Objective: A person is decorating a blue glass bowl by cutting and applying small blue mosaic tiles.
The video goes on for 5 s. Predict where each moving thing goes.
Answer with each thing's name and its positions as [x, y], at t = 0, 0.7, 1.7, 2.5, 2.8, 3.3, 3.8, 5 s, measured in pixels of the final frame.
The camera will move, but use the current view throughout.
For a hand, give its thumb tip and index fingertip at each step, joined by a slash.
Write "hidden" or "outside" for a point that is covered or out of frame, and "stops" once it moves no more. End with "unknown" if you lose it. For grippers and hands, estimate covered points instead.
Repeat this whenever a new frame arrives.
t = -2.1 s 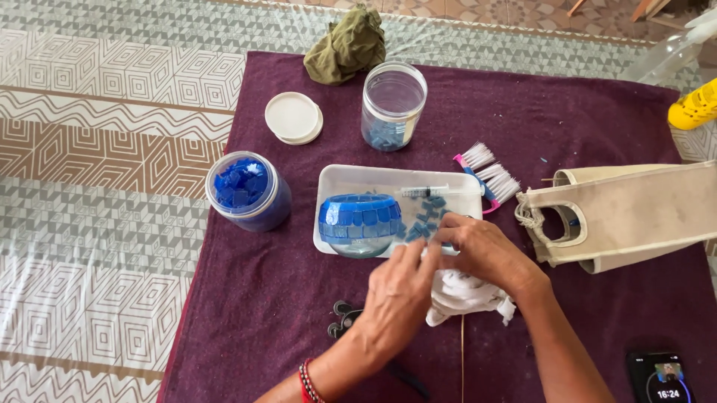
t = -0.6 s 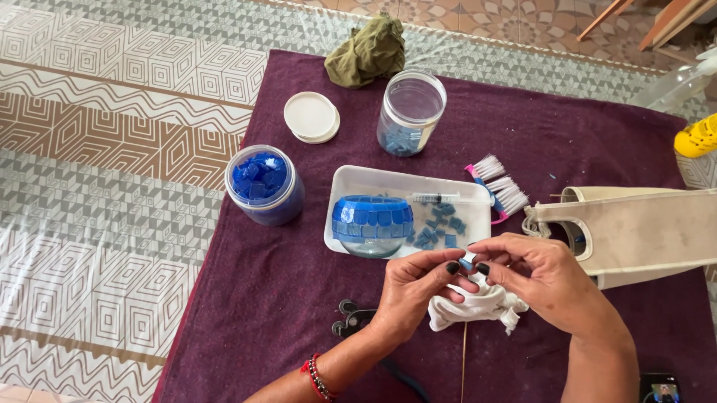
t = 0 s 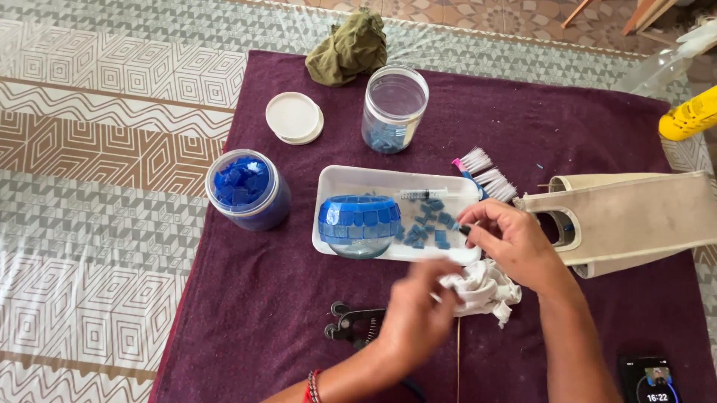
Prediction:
white cloth rag: [484, 289] [478, 295] [465, 299] [465, 299] [446, 298] [465, 259] [460, 277] [460, 273]
small blue mosaic tile: [427, 280] [405, 297] [447, 256] [445, 265] [446, 265] [447, 265] hidden hidden
left hand: [448, 290]/[450, 263] [452, 303]/[453, 315] [442, 262]/[449, 249] [446, 278]/[451, 261] [444, 266]/[436, 252] [439, 265]/[437, 241] [447, 285]/[454, 257] [450, 277]/[458, 256]
right hand: [468, 233]/[459, 228] [437, 236]/[424, 215] [458, 257]/[460, 257] [481, 291]/[471, 262] [451, 304]/[453, 290] [487, 260]/[483, 246] [459, 261]/[457, 261] [455, 266]/[460, 258]

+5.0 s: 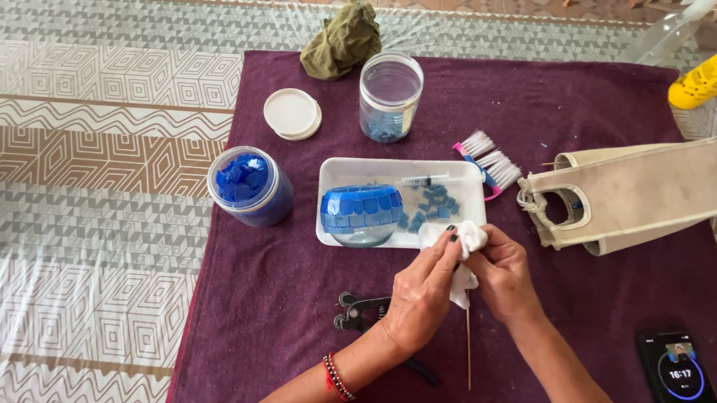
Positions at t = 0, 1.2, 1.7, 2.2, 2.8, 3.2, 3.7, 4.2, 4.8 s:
white cloth rag: [462, 255] [468, 257] [467, 261] [477, 263] [487, 264] [472, 264] [493, 252] [492, 246] [458, 257]
left hand: [452, 261]/[459, 238] [456, 260]/[464, 242] [458, 257]/[465, 243] [460, 252]/[468, 248] [460, 257]/[470, 252] [458, 260]/[466, 249] [462, 267]/[465, 251] [457, 274]/[455, 250] [454, 263]/[458, 256]
right hand: [458, 251]/[462, 242] [466, 249]/[467, 237] [462, 250]/[465, 237] [454, 257]/[464, 243] [453, 260]/[464, 242] [463, 256]/[479, 247] [518, 222]/[507, 225] [516, 228]/[527, 210] [461, 290]/[471, 262]

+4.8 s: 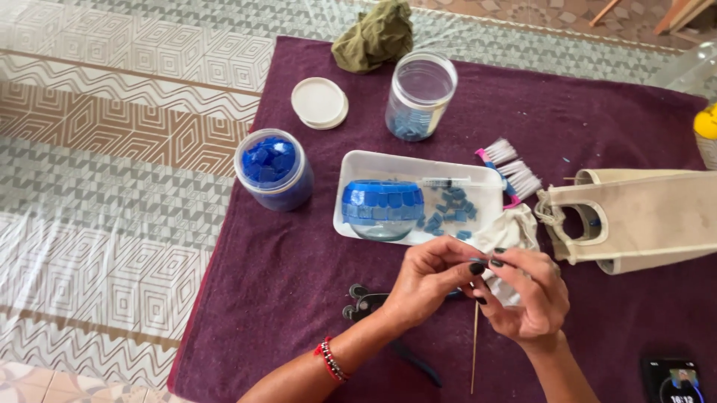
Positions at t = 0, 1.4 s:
small blue mosaic tile: [479, 261] [464, 239]
black wheeled tile nippers: [367, 303] [408, 326]
left hand: [477, 267]/[481, 260] [465, 253]/[464, 230]
right hand: [483, 293]/[495, 267] [432, 354]/[434, 293]

